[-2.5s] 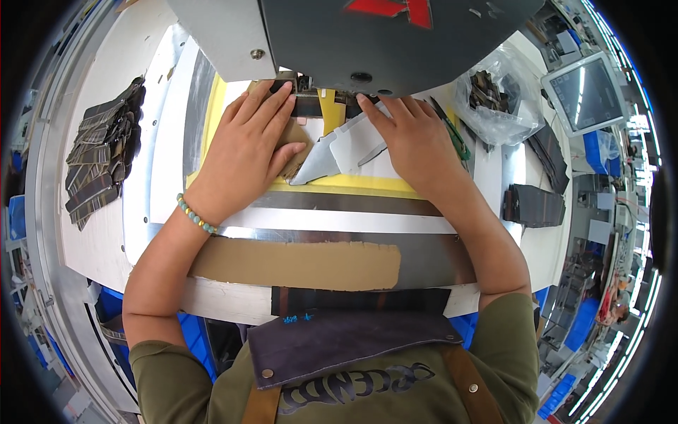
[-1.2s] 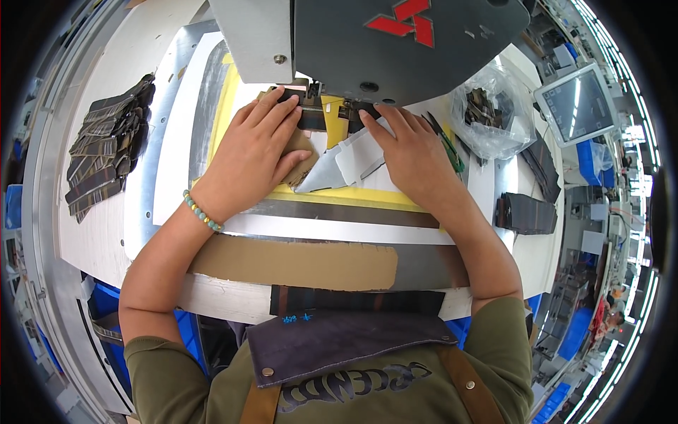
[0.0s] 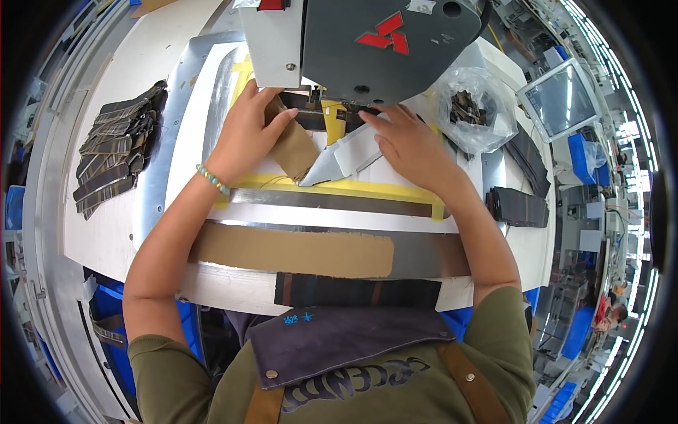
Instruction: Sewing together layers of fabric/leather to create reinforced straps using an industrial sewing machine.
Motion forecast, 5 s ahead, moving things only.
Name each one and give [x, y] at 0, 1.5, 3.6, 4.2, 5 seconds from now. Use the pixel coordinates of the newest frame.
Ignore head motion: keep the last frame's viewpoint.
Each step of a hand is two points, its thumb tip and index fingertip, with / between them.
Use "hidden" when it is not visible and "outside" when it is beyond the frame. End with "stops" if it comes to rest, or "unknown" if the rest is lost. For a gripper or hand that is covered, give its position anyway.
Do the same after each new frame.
sewn plaid strap with tan and gray lining: [311, 117] [295, 162] [571, 311] hidden hidden
green thread snips: hidden [376, 143] [428, 151] stops
stack of tan fabric strips: [292, 251] [292, 251] [315, 263] [291, 253] [254, 224]
left hand: [292, 113]/[282, 93] [257, 158]/[252, 148] [305, 259]/[323, 226] [292, 269]/[290, 236] [294, 220]/[300, 200]
right hand: [384, 142]/[366, 117] [358, 150]/[367, 145] [603, 335]/[605, 322] [377, 273]/[382, 252] [403, 296]/[407, 289]

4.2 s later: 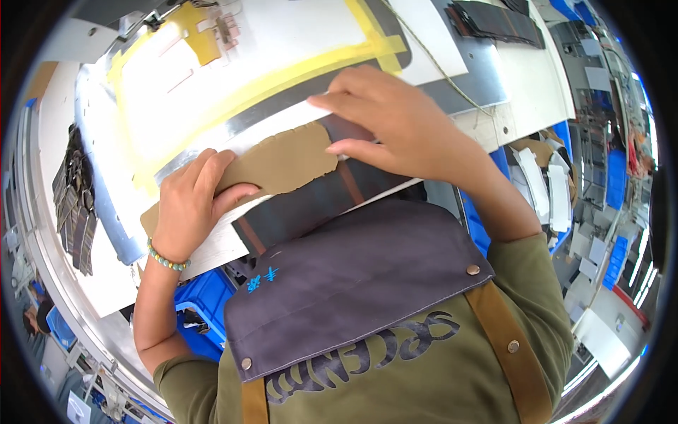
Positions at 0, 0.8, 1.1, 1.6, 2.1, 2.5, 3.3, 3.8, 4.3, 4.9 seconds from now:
dark striped fabric strip: [318, 201] [315, 171] [458, 10] [490, 17] [504, 10] outside stops
stack of tan fabric strips: [249, 175] [189, 165] [188, 164] [189, 165] [188, 167] stops
left hand: [250, 191]/[225, 158] [222, 140]/[212, 116] [221, 139]/[212, 119] [219, 142]/[209, 123] [214, 146]/[208, 126] [218, 146]/[208, 127] [218, 148]/[208, 127] [219, 147]/[209, 128] stops
right hand: [338, 144]/[329, 115] [389, 160]/[390, 148] outside [496, 41]/outside [501, 35]/[483, 10] outside outside outside unknown

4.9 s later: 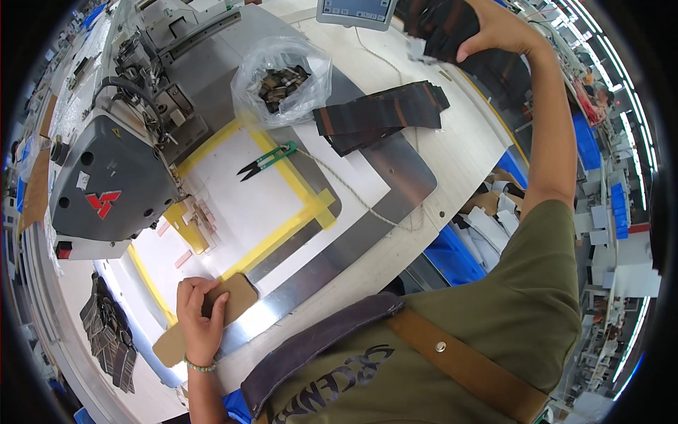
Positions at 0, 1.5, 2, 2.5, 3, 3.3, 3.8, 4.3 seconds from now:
stack of dark striped fabric pieces: [450, 30] [348, 114] stops
left hand: [224, 298]/[215, 287] [230, 296]/[219, 283] [230, 287]/[222, 282] [223, 291]/[217, 290] [229, 294]/[219, 300] [230, 295]/[219, 303] [229, 301]/[222, 298] [178, 270]/[179, 272]
right hand: [460, 65]/[444, 32] [327, 52]/[297, 36] [361, 53]/[355, 58] [250, 283]/[244, 274] [251, 284]/[254, 278] [253, 286]/[252, 280] [245, 295]/[244, 284] [238, 227]/[212, 195]

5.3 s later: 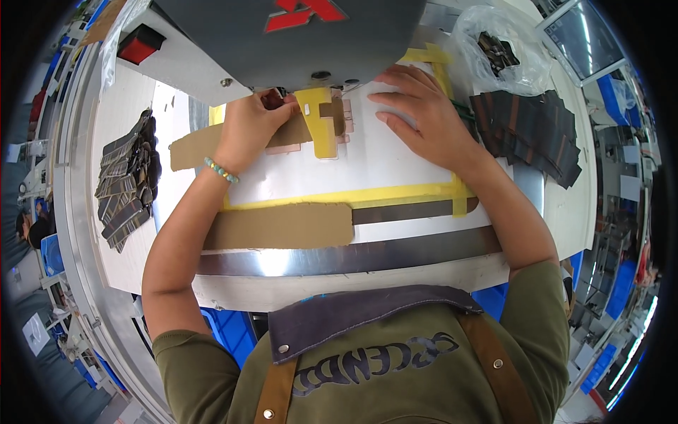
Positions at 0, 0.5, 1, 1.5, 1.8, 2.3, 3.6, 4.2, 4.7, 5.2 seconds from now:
plaid fabric strip with zipper: hidden hidden hidden hidden [126, 228] [120, 227] [260, 188] [258, 220] [255, 157] [263, 128]
left hand: [293, 104]/[278, 111] [291, 107]/[277, 105] [284, 181]/[273, 131] [280, 177]/[267, 130] [135, 205]/[131, 191] [118, 213]/[114, 211] [324, 201]/[322, 179] [309, 234]/[297, 218] [242, 139]/[241, 138] [250, 111]/[252, 110]
right hand: [384, 118]/[378, 104] [360, 161]/[339, 133] [363, 161]/[343, 131] [373, 156]/[350, 127] [383, 148]/[354, 114] [387, 137]/[359, 113] [360, 192]/[350, 167] [343, 231]/[328, 184] [370, 153]/[353, 125] [363, 163]/[344, 131]

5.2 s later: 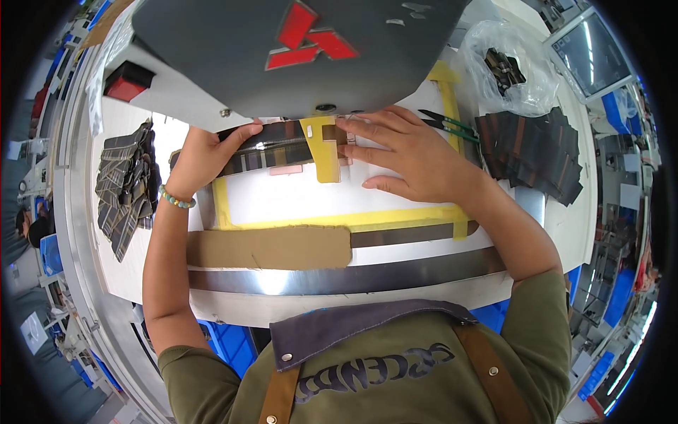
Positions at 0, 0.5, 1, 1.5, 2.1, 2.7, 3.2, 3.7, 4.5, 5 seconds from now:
left hand: [252, 128]/[254, 126] [277, 155]/[281, 130] [297, 197]/[293, 146] [297, 195]/[294, 143] [296, 196]/[294, 143] [296, 196]/[292, 144] [296, 197]/[292, 145] [295, 197]/[291, 143] stops
right hand: [366, 185]/[347, 152] [370, 178]/[353, 153] [367, 182]/[348, 155] [368, 181]/[351, 156] [369, 185]/[353, 158] [367, 187]/[349, 156] [375, 174]/[360, 137] [370, 187]/[351, 151] stops

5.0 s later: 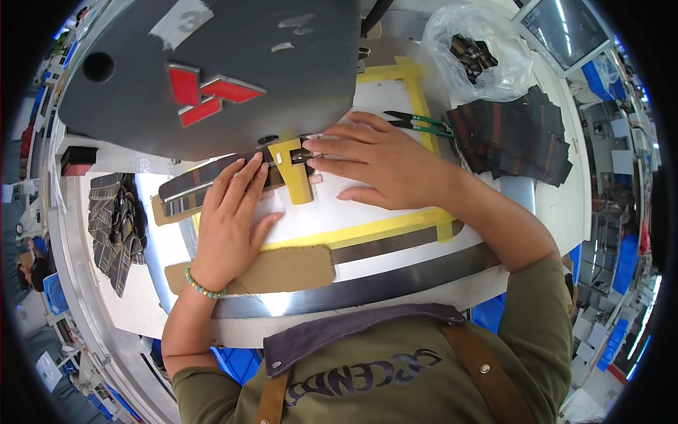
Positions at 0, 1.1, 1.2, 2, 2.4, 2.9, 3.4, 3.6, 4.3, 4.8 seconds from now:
small folded fabric tab: hidden hidden hidden [485, 46] [314, 209] [265, 206] [306, 205] [326, 229] [301, 152] [306, 152]
clear plastic bag of fabric tabs: [475, 56] [475, 56] [475, 56] [475, 56] [475, 56] [464, 51] [419, 75] stops
left hand: [269, 217]/[262, 165] [269, 215]/[263, 165] [267, 215]/[262, 165] [271, 219]/[266, 172] [314, 215]/[337, 213] [267, 212]/[287, 219] [296, 212]/[313, 209] [320, 224]/[341, 220] [291, 202]/[294, 164] [297, 207]/[295, 161]
right hand: [342, 197]/[318, 166] [345, 194]/[324, 166] [346, 194]/[325, 166] [488, 54]/[487, 29] [329, 238]/[327, 226] [452, 86]/[436, 64] [390, 175]/[375, 158] [362, 242]/[343, 236] [325, 166]/[316, 157] [343, 170]/[326, 156]

